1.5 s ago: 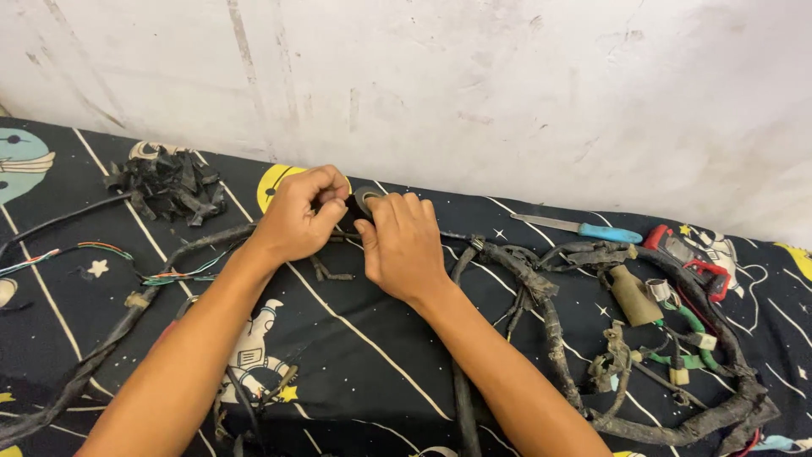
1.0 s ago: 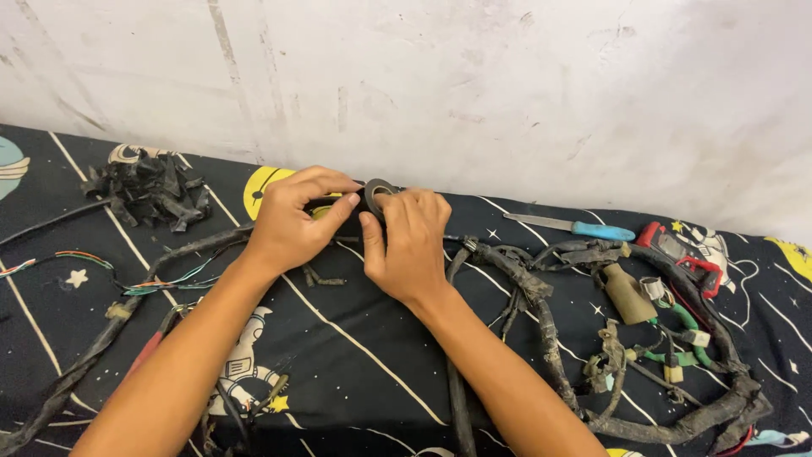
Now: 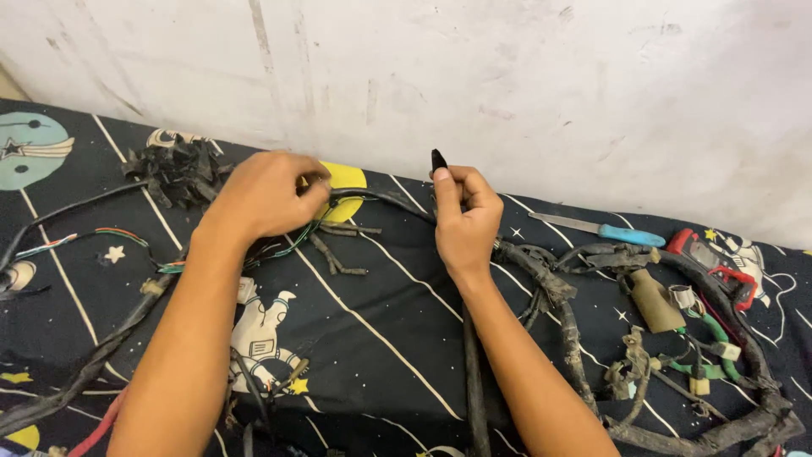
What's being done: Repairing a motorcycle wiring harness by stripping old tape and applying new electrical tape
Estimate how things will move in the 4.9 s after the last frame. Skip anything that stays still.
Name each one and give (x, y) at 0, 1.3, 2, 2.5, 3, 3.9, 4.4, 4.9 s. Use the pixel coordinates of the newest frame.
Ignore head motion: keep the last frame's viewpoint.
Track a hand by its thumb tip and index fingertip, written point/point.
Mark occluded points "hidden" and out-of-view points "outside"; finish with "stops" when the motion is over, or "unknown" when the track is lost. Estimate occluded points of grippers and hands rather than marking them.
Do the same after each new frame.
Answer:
motorcycle wiring harness: (412, 209) (396, 200) (394, 198) (395, 198) (392, 199) (393, 196) (392, 195) (385, 197)
left hand: (324, 187)/(325, 182) (287, 163)/(307, 147) (292, 159)/(313, 131) (279, 216)/(276, 207) (276, 217)/(280, 230) (282, 190)/(281, 214) (287, 186)/(283, 214) (286, 183)/(286, 194)
right hand: (442, 173)/(434, 177) (311, 205)/(309, 210) (301, 206)/(303, 208) (300, 203)/(308, 202) (298, 206)/(300, 209) (311, 206)/(308, 199) (306, 202)/(324, 197) (325, 184)/(341, 188)

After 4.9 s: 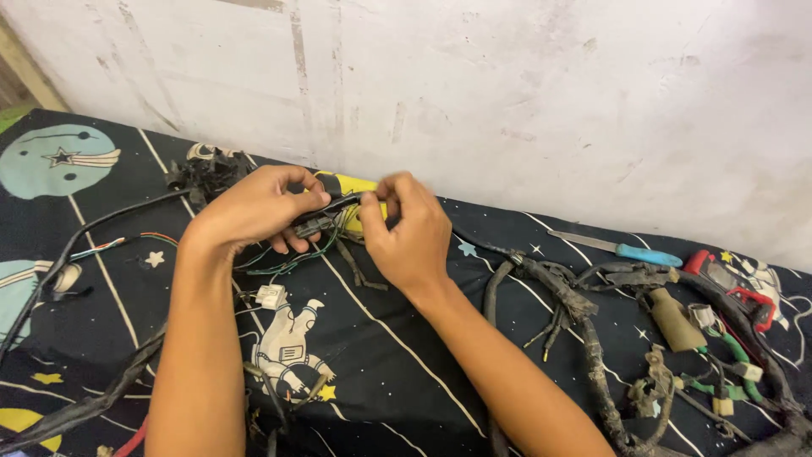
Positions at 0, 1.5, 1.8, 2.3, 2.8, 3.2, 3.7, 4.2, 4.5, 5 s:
black electrical tape roll: hidden (322, 157) (324, 161) (340, 207) (342, 205) (344, 207) (331, 180) (335, 171) (333, 162) (339, 166)
motorcycle wiring harness: (426, 209) (431, 211) (430, 214) (428, 210) (428, 208) (428, 205) (431, 202) (446, 220) (435, 210) (434, 214)
left hand: (330, 195)/(326, 205) (333, 202)/(336, 219) (322, 197)/(328, 216) (322, 189)/(326, 205) (327, 159)/(325, 195) (338, 184)/(329, 185) (335, 168)/(307, 169) (327, 186)/(333, 184) (330, 197)/(332, 176) (336, 215)/(320, 192)
right hand: (366, 196)/(380, 201) (322, 168)/(323, 174) (310, 171)/(325, 180) (344, 231)/(343, 191) (343, 214)/(356, 221) (346, 217)/(344, 210) (348, 206)/(350, 195) (365, 187)/(361, 184) (336, 167)/(343, 159) (335, 178)/(342, 174)

